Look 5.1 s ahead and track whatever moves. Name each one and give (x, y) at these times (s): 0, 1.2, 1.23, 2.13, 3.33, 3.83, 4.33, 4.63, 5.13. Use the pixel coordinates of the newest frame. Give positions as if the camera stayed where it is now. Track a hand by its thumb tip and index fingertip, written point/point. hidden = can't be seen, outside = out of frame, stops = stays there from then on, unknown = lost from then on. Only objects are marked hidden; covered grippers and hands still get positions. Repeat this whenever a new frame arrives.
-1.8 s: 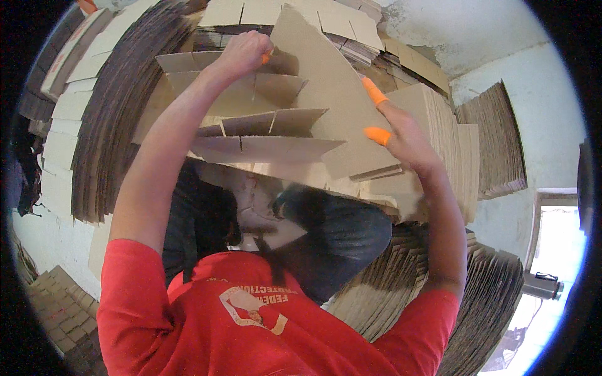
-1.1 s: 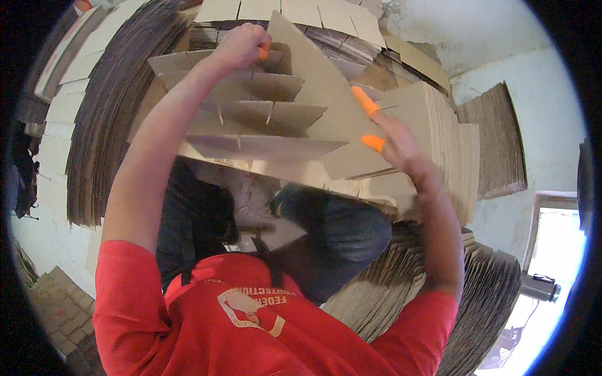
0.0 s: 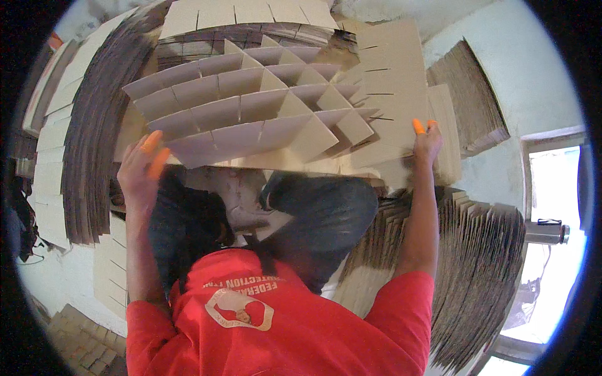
cardboard divider grid: (254, 105) (195, 110) (195, 110) (196, 109) (250, 95) (223, 108) (175, 123) stops
short slotted cardboard sheet: (280, 94) hidden hidden hidden (296, 90) (269, 69) hidden hidden hidden
short slotted cardboard sheet: (390, 92) (259, 73) (258, 72) (237, 82) (238, 96) (239, 99) hidden hidden hidden
short slotted cardboard sheet: hidden hidden hidden (364, 99) (389, 104) (346, 57) (214, 85) (209, 89) (204, 87)
left hand: (165, 152)/(157, 132) (230, 138)/(228, 129) (229, 138)/(228, 130) (233, 139)/(232, 130) (245, 151)/(254, 108) (191, 155)/(185, 136) (199, 154)/(196, 147) (200, 152)/(197, 146) (202, 153)/(202, 147)
right hand: (416, 123)/(431, 121) (324, 79)/(329, 33) (324, 80)/(329, 34) (288, 116)/(274, 65) (408, 127)/(423, 124) (396, 72)/(426, 38) (273, 81)/(274, 28) (265, 82)/(260, 32) (262, 90)/(263, 38)

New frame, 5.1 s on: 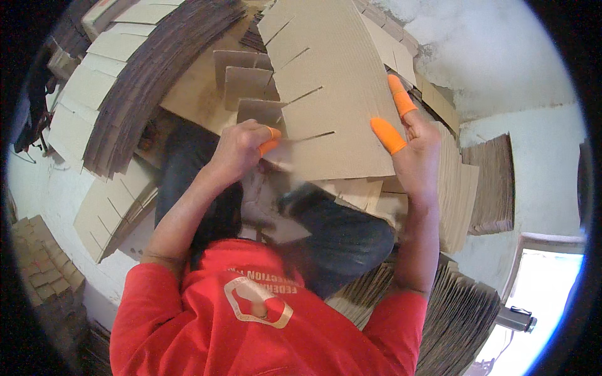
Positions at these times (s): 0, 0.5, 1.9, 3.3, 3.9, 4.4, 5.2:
cardboard divider grid: (250, 99) (252, 105) (259, 105) (305, 103) (309, 102) (319, 101) (321, 116)
short slotted cardboard sheet: (331, 94) (329, 91) (307, 91) (287, 86) (288, 87) (286, 79) hidden
left hand: (272, 143)/(274, 137) (225, 59)/(220, 51) (238, 52)/(237, 47) (251, 82)/(250, 73) (268, 142)/(262, 137) (279, 147)/(295, 113) (291, 98)/(315, 86)
right hand: (371, 123)/(390, 81) (374, 129)/(395, 87) (349, 133)/(360, 92) (316, 125)/(307, 77) (313, 130)/(304, 91) (358, 110)/(365, 101) (335, 135)/(342, 129)

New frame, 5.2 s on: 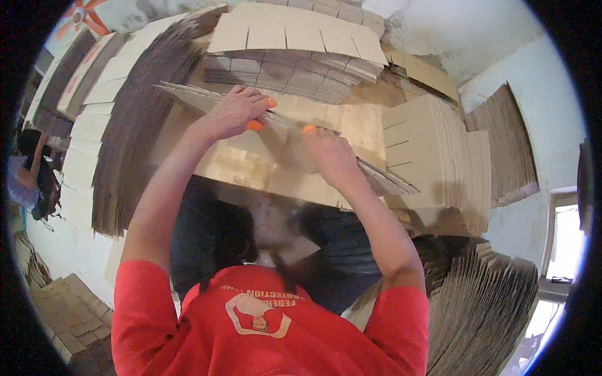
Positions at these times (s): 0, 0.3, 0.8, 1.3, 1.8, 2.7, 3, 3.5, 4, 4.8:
cardboard divider grid: (285, 133) (263, 123) (82, 100) (90, 94) (130, 63) stops
short slotted cardboard sheet: (414, 152) (414, 152) (414, 152) (414, 152) (435, 146) (415, 84) (413, 90) (421, 86) (421, 86) (406, 87)
long slotted cardboard strip: (296, 33) (296, 33) (296, 33) (296, 33) (296, 33) (290, 31) (292, 33) (286, 53) (297, 95) (306, 133)
long slotted cardboard strip: hidden hidden hidden hidden hidden hidden hidden (274, 8) (274, 8) (300, 31)
left hand: (256, 123)/(275, 104) (258, 112)/(268, 101) (118, 83)/(119, 67) (119, 103)/(117, 93) (130, 75)/(126, 58) (325, 51)/(329, 44) (323, 52)/(334, 42) (311, 74)/(320, 60) (322, 137)/(336, 124) (316, 55)/(324, 47)
right hand: (308, 147)/(314, 138) (337, 146)/(339, 129) (442, 163)/(454, 149) (440, 177)/(453, 165) (459, 162)/(465, 163) (418, 129)/(412, 127) (412, 135)/(409, 128) (407, 136)/(405, 128) (393, 136)/(393, 138) (380, 133)/(383, 142)

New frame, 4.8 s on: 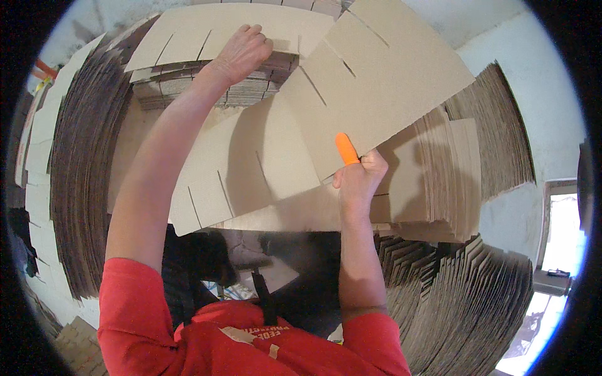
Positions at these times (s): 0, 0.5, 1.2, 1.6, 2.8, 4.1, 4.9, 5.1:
short slotted cardboard sheet: (372, 86) (384, 83) (384, 83) (364, 91) (370, 99) (357, 93) stops
long slotted cardboard strip: (249, 164) (252, 162) (261, 186) (265, 201) (266, 215) (274, 220) (271, 216) (275, 212)
long slotted cardboard strip: (226, 33) (222, 57) (227, 111) (251, 171) (281, 207) (271, 211) (268, 205) (275, 207)
long slotted cardboard strip: hidden (233, 26) (233, 26) (233, 26) (228, 128) (264, 167) (265, 169) (274, 168)
long slotted cardboard strip: hidden hidden hidden hidden (233, 25) (226, 29) (225, 68) (233, 57)
left hand: (253, 56)/(263, 44) (263, 72)/(266, 60) (280, 140)/(285, 124) (292, 93)/(280, 58) (283, 164)/(286, 145) (260, 46)/(265, 38) (281, 68)/(287, 55) (283, 77)/(296, 60)
right hand: (342, 147)/(346, 159) (352, 156)/(350, 155) (365, 145)/(363, 155) (356, 156)/(347, 152) (342, 140)/(349, 141) (347, 141)/(352, 151) stops

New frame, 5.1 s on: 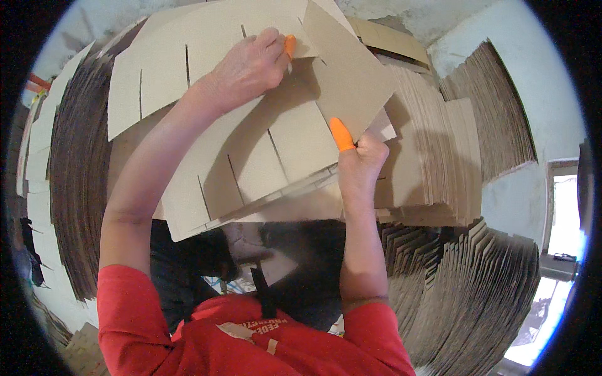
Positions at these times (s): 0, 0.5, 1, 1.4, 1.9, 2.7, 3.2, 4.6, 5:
short slotted cardboard sheet: (346, 75) (327, 73) (294, 59) (283, 59) (287, 120) (309, 132) (310, 123) hidden hidden
long slotted cardboard strip: (268, 202) (266, 214) (244, 230) (236, 248) (235, 184) (235, 193) (237, 184) (212, 184) (203, 185)
long slotted cardboard strip: (265, 196) (259, 207) (232, 227) (221, 245) (222, 161) (223, 168) (224, 159) (156, 212) (156, 212)
long slotted cardboard strip: (259, 155) (243, 174) (203, 204) (197, 222) (223, 127) (185, 174) (203, 142) (143, 185) (143, 185)
long slotted cardboard strip: (216, 52) (190, 81) (136, 95) (110, 124) (216, 102) (197, 115) (201, 97) (136, 147) (136, 147)
short slotted cardboard sheet: (403, 150) (403, 150) (403, 150) (403, 150) (403, 150) (403, 150) (386, 142) (299, 150) (286, 157)
left hand: (267, 67)/(279, 49) (251, 93)/(261, 71) (199, 101)/(201, 79) (187, 140)/(185, 120) (156, 185)/(130, 129) (107, 178)/(119, 159) (123, 153)/(126, 142) (109, 202)/(126, 180) (109, 201)/(94, 186)
right hand: (333, 126)/(341, 137) (333, 132)/(347, 136) (301, 152)/(315, 144) (303, 158)/(307, 155) (285, 94)/(286, 91) (332, 91)/(334, 76) (416, 161)/(427, 150) (397, 157)/(424, 83) (380, 152)/(404, 78)

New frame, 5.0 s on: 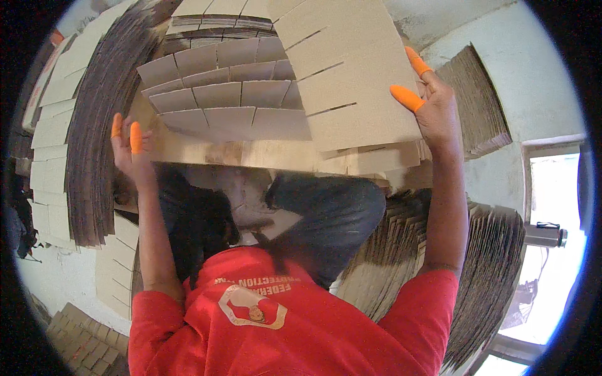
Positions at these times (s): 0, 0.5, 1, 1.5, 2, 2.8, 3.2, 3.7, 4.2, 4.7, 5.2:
long slotted cardboard strip: (240, 122) (262, 134) (261, 140) (252, 136) (252, 136) (252, 136) (252, 136) (252, 136) (284, 134) (272, 139) (272, 139)
long slotted cardboard strip: (235, 95) (235, 95) (235, 95) (227, 100) (240, 109) stops
long slotted cardboard strip: (230, 75) (230, 75) (230, 75) (230, 75) (215, 85) (239, 81) stops
long slotted cardboard strip: (221, 55) (221, 55) (221, 55) (221, 55) (221, 55) (205, 62) (215, 64) (215, 63) (248, 55) stops
short slotted cardboard sheet: (346, 73) (349, 66) (344, 71) (332, 68) (322, 72) (328, 62) (326, 63) (303, 65) (295, 80) (309, 90) (309, 90)
short slotted cardboard sheet: hidden hidden hidden hidden hidden hidden (405, 81) (405, 81) (405, 81) (391, 115) (430, 97)
left hand: (142, 125)/(127, 110) (255, 127)/(257, 115) (264, 137)/(273, 119) (270, 104)/(272, 89) (248, 93)/(249, 90) (249, 54)/(246, 45) (235, 50)/(236, 46) (237, 44)/(236, 42) (268, 164)/(271, 127) (307, 116)/(312, 73) (249, 144)/(245, 109)
right hand: (394, 90)/(407, 50) (391, 83)/(405, 46) (389, 82)/(399, 45) (376, 78)/(385, 40) (371, 89)/(379, 50) (368, 97)/(379, 59) (362, 101)/(367, 60) (334, 103)/(322, 54) (318, 145)/(318, 131) (402, 140)/(417, 130) (433, 133)/(444, 128)

